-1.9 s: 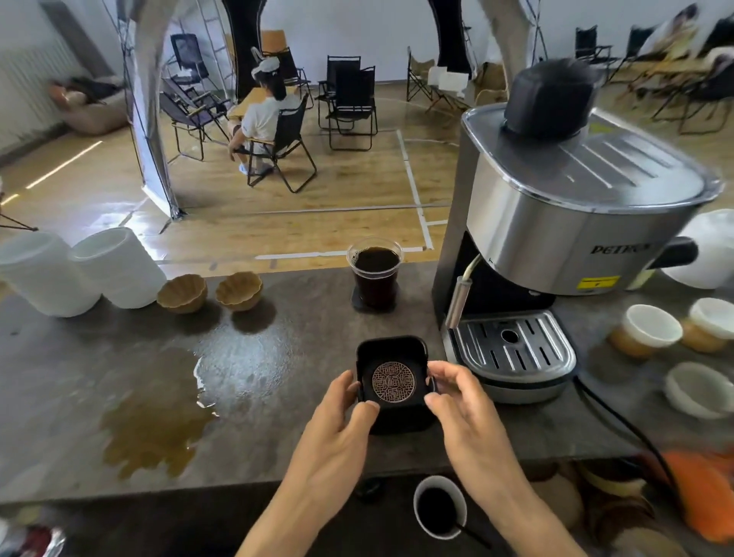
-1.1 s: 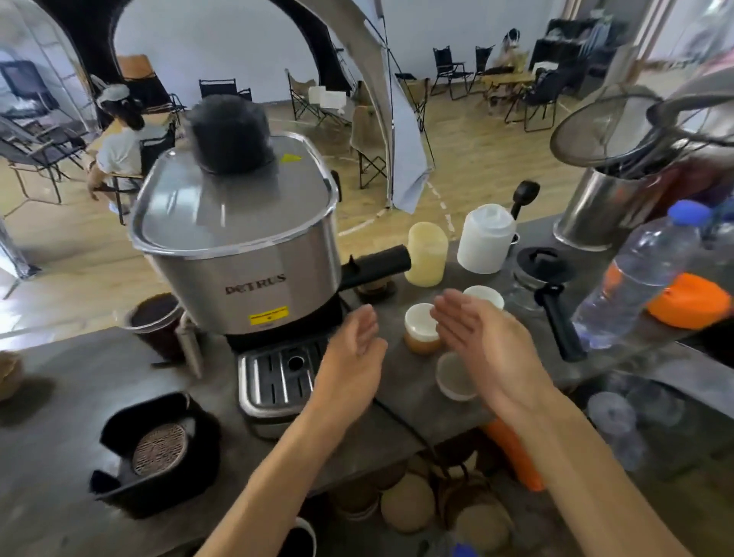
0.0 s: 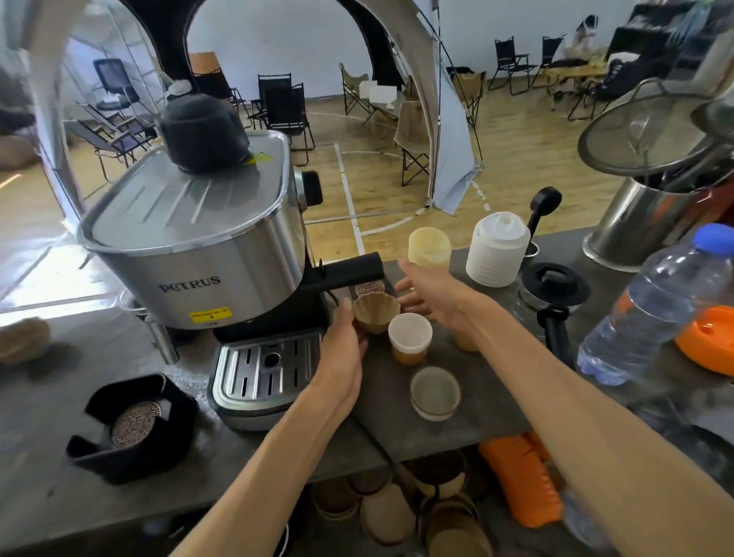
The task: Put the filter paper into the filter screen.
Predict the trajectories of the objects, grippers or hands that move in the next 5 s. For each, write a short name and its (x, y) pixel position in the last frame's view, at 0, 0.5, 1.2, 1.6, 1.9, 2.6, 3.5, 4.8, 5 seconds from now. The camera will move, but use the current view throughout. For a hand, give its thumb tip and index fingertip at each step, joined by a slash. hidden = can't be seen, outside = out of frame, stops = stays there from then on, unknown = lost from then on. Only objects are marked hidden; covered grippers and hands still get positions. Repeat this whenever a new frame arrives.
black coaster with copper pattern: (369, 287) (369, 287) (377, 283) (374, 278) (380, 291) (372, 309) (328, 366) (120, 421) (118, 423)
left hand: (348, 298)/(363, 305) (336, 271)/(351, 285) (364, 271)/(380, 275) (352, 261)/(362, 261) (354, 290)/(362, 286) (358, 314)/(353, 295) (286, 399)/(295, 370) (83, 418)/(74, 427) (76, 417)/(76, 431)
right hand: (399, 260)/(392, 292) (386, 247)/(388, 274) (381, 245)/(384, 270) (387, 246)/(383, 253) (399, 278)/(392, 277) (408, 278)/(397, 282) (368, 353)/(356, 334) (151, 399)/(148, 408) (155, 395)/(148, 408)

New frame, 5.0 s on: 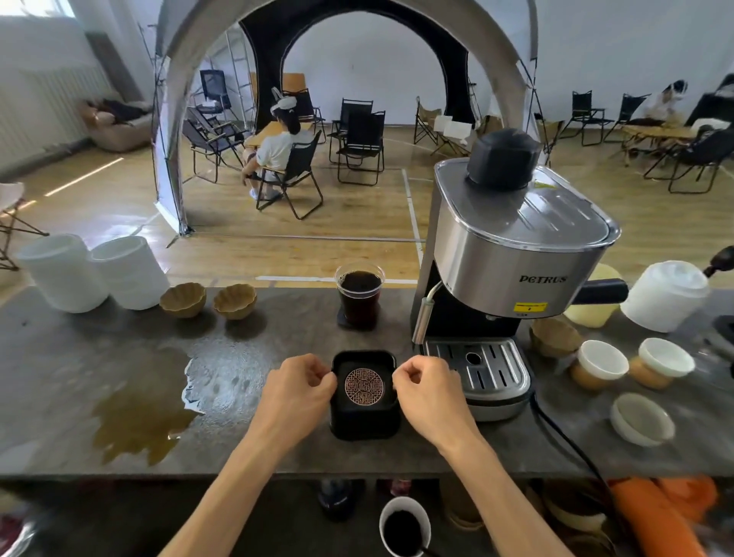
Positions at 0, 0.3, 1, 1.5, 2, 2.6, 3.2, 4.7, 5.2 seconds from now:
black square coaster holder: (365, 397) (365, 397) (294, 374) stops
black coaster with copper pattern: (365, 386) (363, 387) (292, 365) (295, 370) (295, 370) (295, 370) (295, 370) (295, 370) hidden
black coaster with copper pattern: (358, 323) (358, 323) (358, 323) (358, 323) (358, 323) (358, 323) (358, 323) (303, 320) (289, 356)
clear plastic cup of coffee: (360, 295) (360, 295) (360, 295) (359, 293) (353, 287) (302, 283) stops
left hand: (331, 374)/(332, 385) (315, 401)/(326, 383) (247, 398)/(272, 365) (333, 308)/(340, 282) (340, 301)/(346, 276) (295, 302)/(298, 276) (280, 320)/(291, 313) (242, 334)/(277, 310) (245, 368)/(267, 347)
right hand: (399, 368)/(391, 378) (393, 399)/(399, 371) (321, 385)/(328, 358) (351, 316)/(384, 292) (341, 307)/(362, 281) (296, 306)/(313, 277) (361, 319)/(361, 304) (327, 335)/(326, 321) (313, 353)/(313, 352)

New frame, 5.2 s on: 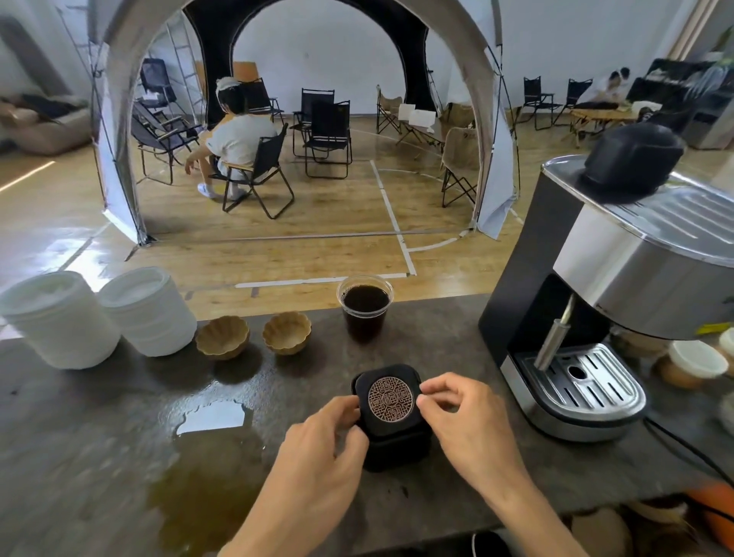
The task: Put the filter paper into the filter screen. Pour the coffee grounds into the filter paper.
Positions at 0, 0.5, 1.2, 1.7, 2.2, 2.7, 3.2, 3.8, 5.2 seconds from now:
black square coaster holder: (392, 427) (392, 427) (392, 427) (392, 427) (392, 427) (408, 398) (442, 323) (443, 308) (442, 309)
black coaster with copper pattern: (390, 399) (390, 409) (389, 411) (391, 410) (393, 410) (409, 393) (445, 321) (445, 302) hidden
left hand: (353, 424)/(370, 394) (350, 430)/(359, 393) (368, 450)/(357, 405) (381, 446)/(366, 399) (378, 461)/(345, 383) (408, 444)/(387, 358) (448, 357)/(435, 301) (448, 337)/(429, 290) outside
right hand: (420, 392)/(419, 390) (426, 405)/(418, 386) (413, 441)/(418, 394) (410, 435)/(406, 405) (416, 448)/(426, 370) (421, 440)/(427, 342) (450, 353)/(462, 296) (467, 337)/(473, 288) outside

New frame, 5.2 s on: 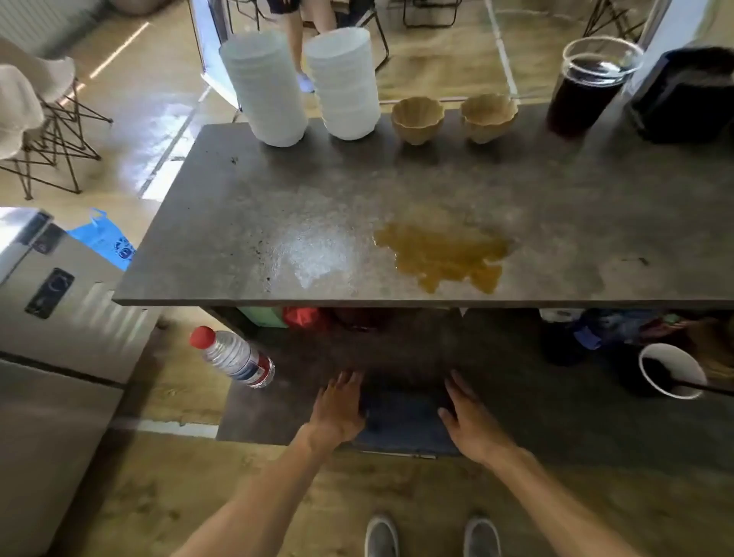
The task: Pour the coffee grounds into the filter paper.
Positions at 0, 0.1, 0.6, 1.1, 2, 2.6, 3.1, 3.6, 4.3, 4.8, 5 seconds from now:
blue-gray towel: (401, 420) (399, 419) (407, 426) (421, 400) (416, 405) (519, 415) (726, 435) outside outside (707, 257) (670, 261)
left hand: (364, 409)/(359, 370) (366, 415)/(366, 374) (351, 430)/(359, 414) (363, 411)/(377, 390) (386, 410)/(377, 416) unknown
right hand: (440, 405)/(445, 375) (431, 407)/(436, 372) (450, 437)/(442, 426) (462, 410)/(452, 396) (440, 406)/(468, 407) unknown

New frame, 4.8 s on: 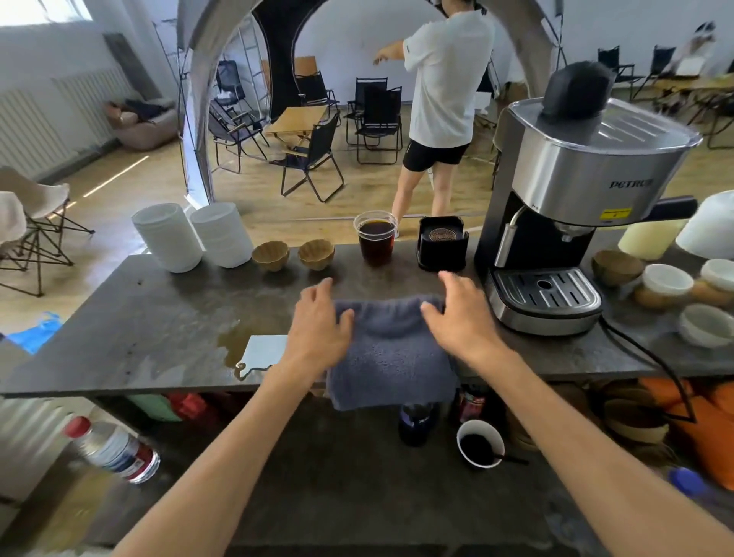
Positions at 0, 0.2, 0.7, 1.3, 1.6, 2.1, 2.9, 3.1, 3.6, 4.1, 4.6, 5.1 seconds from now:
blue-gray towel: (390, 351) (389, 355) (401, 360) (411, 362) (405, 361) (363, 312) (222, 328) (200, 329) (200, 332) (284, 326) (412, 337) (331, 353)
left hand: (352, 310)/(335, 277) (389, 333)/(383, 303) (400, 340)/(397, 309) (386, 330)/(372, 299) (376, 317)/(377, 314) (347, 260)/(345, 260) (198, 270)/(198, 274) (176, 276)/(178, 276) (189, 318)/(191, 295) (281, 312)/(277, 293) (408, 326)/(404, 303) (320, 357)/(326, 325)
right hand: (423, 303)/(437, 273) (394, 337)/(397, 308) (407, 338)/(409, 309) (414, 360)/(422, 328) (398, 373)/(416, 345) (369, 303)/(374, 275) (222, 318)/(241, 290) (195, 326)/(216, 293) (196, 321)/(209, 297) (287, 315)/(287, 293) (415, 326)/(415, 303) (327, 345)/(346, 318)

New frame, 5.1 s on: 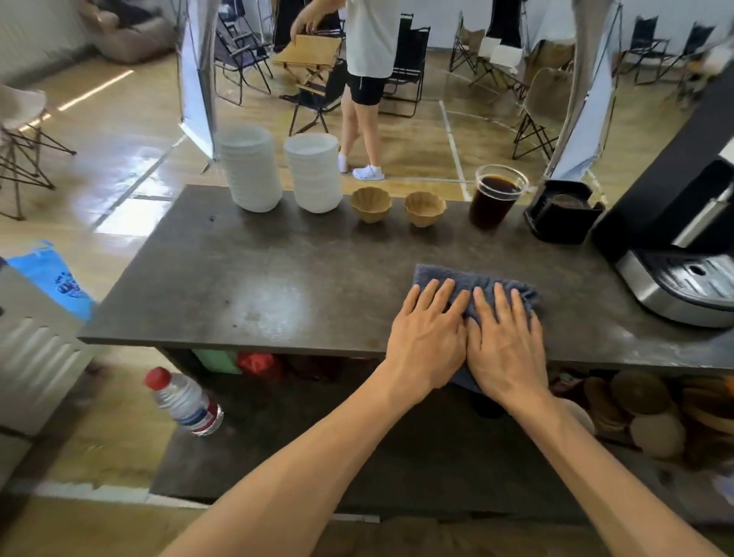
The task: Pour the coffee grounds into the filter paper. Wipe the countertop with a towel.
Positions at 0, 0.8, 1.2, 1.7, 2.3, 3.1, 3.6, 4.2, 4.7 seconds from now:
blue-gray towel: (473, 324) (211, 307) (140, 303) (137, 299) (215, 286) (169, 257) (168, 255) (225, 208) (204, 249)
stack of white disposable bowls: (251, 169) (251, 169) (251, 169) (251, 169) (251, 169) (251, 169) (251, 161) (244, 123) (238, 133)
left hand: (464, 327)/(463, 292) (181, 301)/(212, 271) (107, 302)/(136, 286) (125, 284)/(138, 252) (209, 274)/(224, 242) (209, 239)/(192, 206) (210, 245)/(196, 208) (250, 190)/(244, 176) (238, 243)/(237, 214)
right hand: (474, 315)/(484, 286) (196, 299)/(228, 267) (117, 290)/(146, 256) (129, 284)/(147, 251) (205, 266)/(238, 241) (235, 198)/(277, 179) (218, 184)/(265, 160) (215, 154)/(261, 130) (213, 163)/(259, 133)

